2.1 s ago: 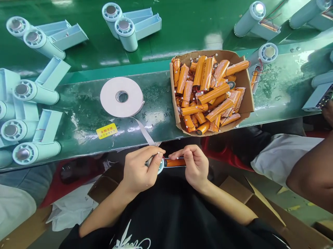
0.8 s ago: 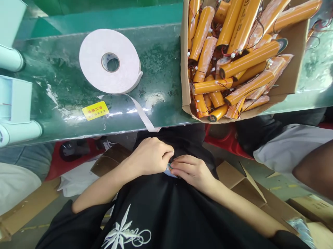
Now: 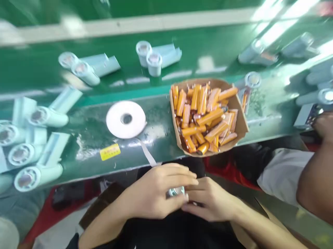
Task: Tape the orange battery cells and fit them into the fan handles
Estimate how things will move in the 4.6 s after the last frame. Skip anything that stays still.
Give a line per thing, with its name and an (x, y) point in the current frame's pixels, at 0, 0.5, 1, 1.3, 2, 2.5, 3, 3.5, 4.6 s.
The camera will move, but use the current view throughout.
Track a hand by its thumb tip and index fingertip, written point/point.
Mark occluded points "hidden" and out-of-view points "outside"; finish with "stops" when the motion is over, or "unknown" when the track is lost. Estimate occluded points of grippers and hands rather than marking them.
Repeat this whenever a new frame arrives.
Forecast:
white tape roll: (126, 119) (123, 114) (132, 114) (139, 114) (156, 122) (140, 122) (128, 132) stops
light blue fan body: (177, 192) (208, 21) (261, 11) stops
light blue fan body: (160, 62) (160, 62) (160, 62) (160, 62) (160, 62) (160, 62) (201, 40) (206, 54) (244, 40)
light blue fan body: (149, 51) (149, 51) (149, 51) (149, 51) (149, 51) (149, 51) (149, 51) (149, 51) (191, 44)
light blue fan body: (93, 72) (93, 72) (93, 72) (93, 72) (93, 72) (93, 72) (93, 72) (93, 72) (133, 57)
light blue fan body: (74, 61) (74, 61) (74, 61) (74, 61) (74, 61) (74, 61) (74, 61) (74, 61) (124, 47)
orange battery cell: hidden hidden hidden hidden (204, 116) (304, 62) (260, 31) (216, 48) hidden
left hand: (176, 182)/(179, 180) (123, 130)/(124, 117) unknown
right hand: (182, 203)/(182, 202) (197, 38)/(202, 44) (168, 179)/(169, 172) (208, 95)/(187, 97) (200, 124)/(187, 110) (317, 73)/(310, 58) (272, 24)/(276, 9) (211, 55)/(207, 49) (193, 51)/(192, 38)

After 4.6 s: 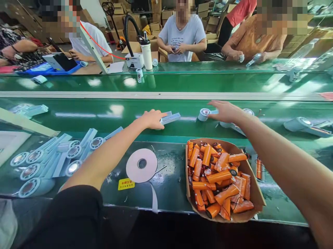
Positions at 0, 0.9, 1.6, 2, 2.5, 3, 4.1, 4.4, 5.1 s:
white tape roll: (142, 165) (142, 164) (166, 172) (167, 184) (169, 188) (151, 183) (151, 183) (151, 183) (154, 182)
light blue fan body: (207, 113) (173, 141) (173, 141) (173, 141) (173, 141) (173, 141) (187, 126) (188, 125) (199, 135)
light blue fan body: (165, 120) (121, 153) stops
light blue fan body: (162, 115) (108, 148) stops
orange battery cell: hidden hidden hidden (210, 189) (209, 193) (280, 184) (197, 121) (195, 125) (209, 132)
left hand: (159, 128)/(166, 116) (137, 185)/(141, 174) (159, 193)/(168, 185) (157, 198)/(168, 194) (164, 205)/(174, 201) (162, 167)/(165, 159) (185, 121)/(186, 123) (189, 120)/(190, 121) (151, 192)/(161, 179)
right hand: (209, 116)/(209, 108) (167, 172)/(168, 160) (217, 175)/(209, 169) (206, 197)/(203, 176) (198, 203)/(201, 182) (281, 188)/(305, 171) (194, 124)/(194, 119) (193, 128)/(191, 123) (211, 141)/(206, 140)

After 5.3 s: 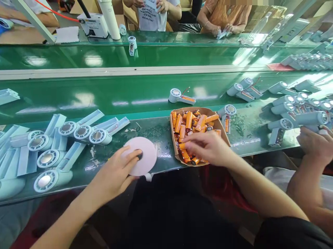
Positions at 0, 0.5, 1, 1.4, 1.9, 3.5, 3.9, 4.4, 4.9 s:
white tape roll: (139, 156) (119, 146) (153, 153) (161, 157) (159, 152) (174, 148) (183, 158) (149, 142) (143, 145)
orange battery cell: hidden hidden hidden (200, 137) (187, 150) (234, 145) (224, 150) (246, 126) (232, 145)
left hand: (132, 171)/(140, 161) (129, 161)/(129, 150) (147, 164)/(154, 158) (152, 168)/(164, 161) (146, 161)/(161, 158) (172, 163)/(182, 146) (180, 171)/(192, 159) (154, 164)/(158, 148) (116, 138)/(117, 133)
right hand: (183, 150)/(179, 146) (176, 167)/(175, 163) (181, 148)/(181, 142) (200, 147)/(208, 139) (186, 161)/(183, 146) (224, 149)/(242, 135) (212, 155)/(229, 141) (235, 129)/(267, 108) (221, 150)/(237, 133)

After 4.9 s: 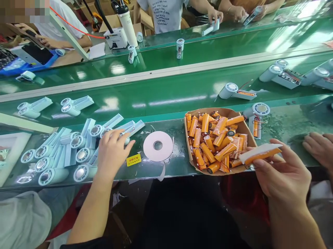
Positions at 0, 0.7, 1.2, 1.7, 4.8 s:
light blue fan body: (127, 131) (161, 102) (179, 102) (179, 105) (213, 93)
orange battery cell: (261, 154) (282, 135) (186, 94) (182, 99) (224, 95)
left hand: (133, 140)/(134, 135) (151, 109)/(154, 112) (174, 106)/(175, 107) (181, 101)/(183, 102) (163, 169)/(159, 155)
right hand: (244, 160)/(269, 140) (264, 141)/(286, 127) (186, 100)/(184, 90) (184, 105)/(182, 96) (248, 134)/(230, 129)

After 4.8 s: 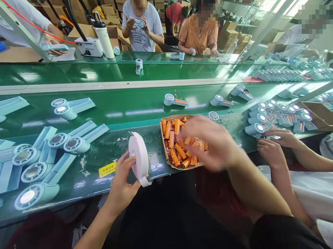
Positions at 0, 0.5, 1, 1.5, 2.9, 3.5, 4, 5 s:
white tape roll: (138, 156) (147, 158) (146, 164) (154, 167) (142, 150) (142, 150) (142, 150) (119, 139)
light blue fan body: (82, 142) (82, 142) (82, 142) (82, 142) (158, 113) (161, 111) (161, 107) (175, 110)
orange battery cell: hidden hidden (169, 152) (181, 147) (162, 105) (162, 108) (167, 109) (182, 111)
left hand: (142, 174)/(137, 161) (140, 174)/(149, 162) (133, 174)/(150, 170) (152, 182)/(163, 172) (157, 108)/(156, 111) (161, 107)/(161, 108) (161, 115)/(162, 108) (135, 160)/(130, 143)
right hand: (206, 134)/(194, 131) (182, 125)/(172, 128) (167, 161)/(167, 154) (184, 146)/(183, 140) (164, 111)/(161, 106) (167, 114)/(162, 109) (169, 112)/(164, 110) (169, 158)/(162, 157)

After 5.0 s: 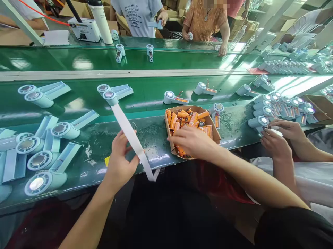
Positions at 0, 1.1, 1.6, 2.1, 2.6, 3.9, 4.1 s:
white tape roll: (125, 128) (160, 142) (160, 141) (158, 138) (158, 135) (137, 137) (137, 137)
light blue fan body: (115, 95) (115, 95) (115, 95) (115, 95) (115, 95) (115, 95) (149, 89)
orange battery cell: hidden (186, 135) (185, 134) (216, 118) (209, 122) (209, 105) (207, 102)
left hand: (142, 149)/(137, 132) (149, 155)/(163, 145) (154, 155)/(166, 147) (153, 148)/(156, 142) (166, 144)/(157, 133) (148, 107)/(147, 104) (150, 99)/(150, 99)
right hand: (174, 148)/(167, 147) (183, 139)/(180, 130) (181, 138)/(181, 131) (215, 117)/(215, 113) (208, 124)/(216, 115) (211, 105)/(222, 104) (209, 102)/(220, 100)

